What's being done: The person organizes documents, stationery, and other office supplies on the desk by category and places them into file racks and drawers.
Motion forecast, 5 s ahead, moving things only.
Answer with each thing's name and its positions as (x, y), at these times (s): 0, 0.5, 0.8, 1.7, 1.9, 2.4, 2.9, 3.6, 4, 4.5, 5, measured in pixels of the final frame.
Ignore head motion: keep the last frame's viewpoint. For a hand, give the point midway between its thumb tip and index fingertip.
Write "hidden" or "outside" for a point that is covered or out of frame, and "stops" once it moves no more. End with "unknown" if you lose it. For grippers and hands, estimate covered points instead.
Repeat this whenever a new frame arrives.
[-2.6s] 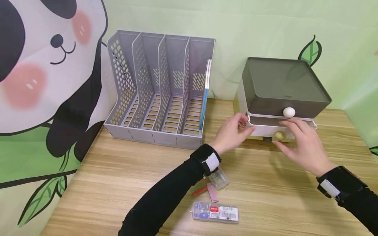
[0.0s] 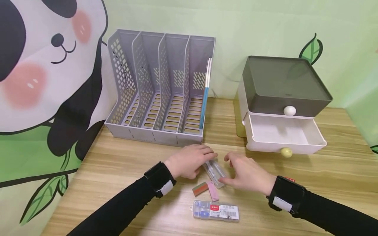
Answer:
clear plastic case: (215, 172) (217, 172) (219, 170) (225, 162) (225, 160) (226, 148) (237, 143) (268, 124) (279, 132) (283, 135) (275, 135)
left hand: (204, 159) (206, 158) (206, 156) (209, 146) (211, 143) (207, 122) (218, 115) (239, 124) (248, 129) (251, 142) (252, 148)
right hand: (218, 167) (219, 166) (220, 160) (220, 153) (221, 151) (224, 147) (233, 140) (266, 121) (273, 126) (276, 132) (269, 132)

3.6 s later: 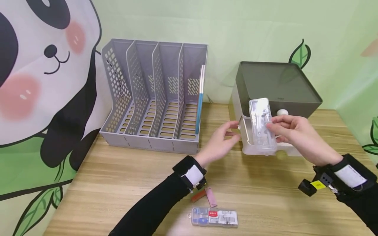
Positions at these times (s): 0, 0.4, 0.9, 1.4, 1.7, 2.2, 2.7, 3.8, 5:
clear plastic case: (262, 127) (273, 134) (277, 138) (269, 137) (266, 137) (258, 138) (256, 138) stops
left hand: (234, 128) (243, 133) (247, 146) (248, 151) (248, 151) (245, 138) (244, 138) (241, 138) (221, 173)
right hand: (260, 125) (267, 129) (270, 134) (264, 135) (260, 135) (252, 134) (251, 137) (251, 128) (226, 175)

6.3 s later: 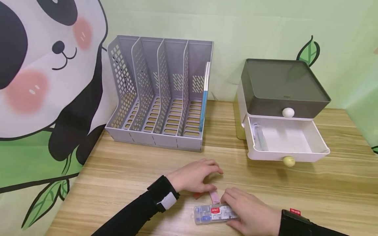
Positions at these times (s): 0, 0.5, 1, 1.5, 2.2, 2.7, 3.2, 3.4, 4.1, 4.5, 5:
clear case with red label and blue contents: (217, 213) (222, 196) (234, 168) (238, 156) (243, 137) (252, 129) (263, 128) (270, 125) (287, 141) (283, 137) (276, 135)
left hand: (215, 176) (217, 163) (217, 146) (225, 151) (229, 140) (238, 134) (242, 135) (245, 137) (251, 149) stops
right hand: (218, 207) (224, 192) (237, 167) (241, 154) (249, 136) (247, 131) (257, 127) (263, 125) (277, 133) (273, 133) (269, 131)

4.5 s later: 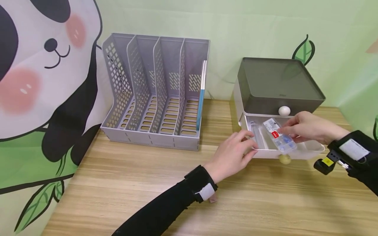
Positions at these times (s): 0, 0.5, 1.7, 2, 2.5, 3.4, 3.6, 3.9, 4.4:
white drawer with yellow knob: (282, 138) (282, 138) (282, 138) (282, 138) (282, 138) (282, 137) (281, 137) (280, 135) (279, 131)
clear case with red label and blue contents: (279, 136) (272, 133) (267, 133) (266, 133) (261, 128) stops
left hand: (249, 148) (249, 148) (248, 139) (247, 139) (242, 139) (243, 140) (243, 139) (243, 136) (242, 130)
right hand: (269, 131) (265, 130) (261, 131) (262, 128) (258, 149) (264, 150) (262, 149) (261, 144) (262, 136)

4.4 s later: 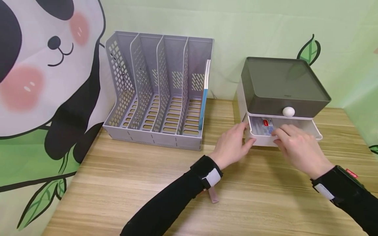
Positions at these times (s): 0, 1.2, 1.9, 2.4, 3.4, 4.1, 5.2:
white drawer with yellow knob: (283, 132) (280, 128) (279, 127) (278, 124) stops
left hand: (245, 130) (242, 121) (241, 121) (242, 120) (242, 122) (236, 132) (235, 135)
right hand: (266, 137) (270, 137) (267, 134) (265, 130) (265, 126) (265, 137) (257, 134)

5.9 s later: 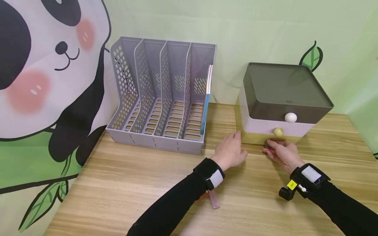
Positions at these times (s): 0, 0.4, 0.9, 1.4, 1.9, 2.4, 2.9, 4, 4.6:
yellow drawer with dark knob: (271, 140) (272, 143) (274, 148) (274, 149) (274, 149) (275, 153) stops
left hand: (236, 139) (237, 138) (242, 143) (242, 147) (242, 150) (242, 158) (236, 156) (199, 179) (202, 177)
right hand: (260, 139) (259, 147) (263, 157) (268, 154) (263, 155) (265, 162) (256, 159) (207, 192) (211, 189)

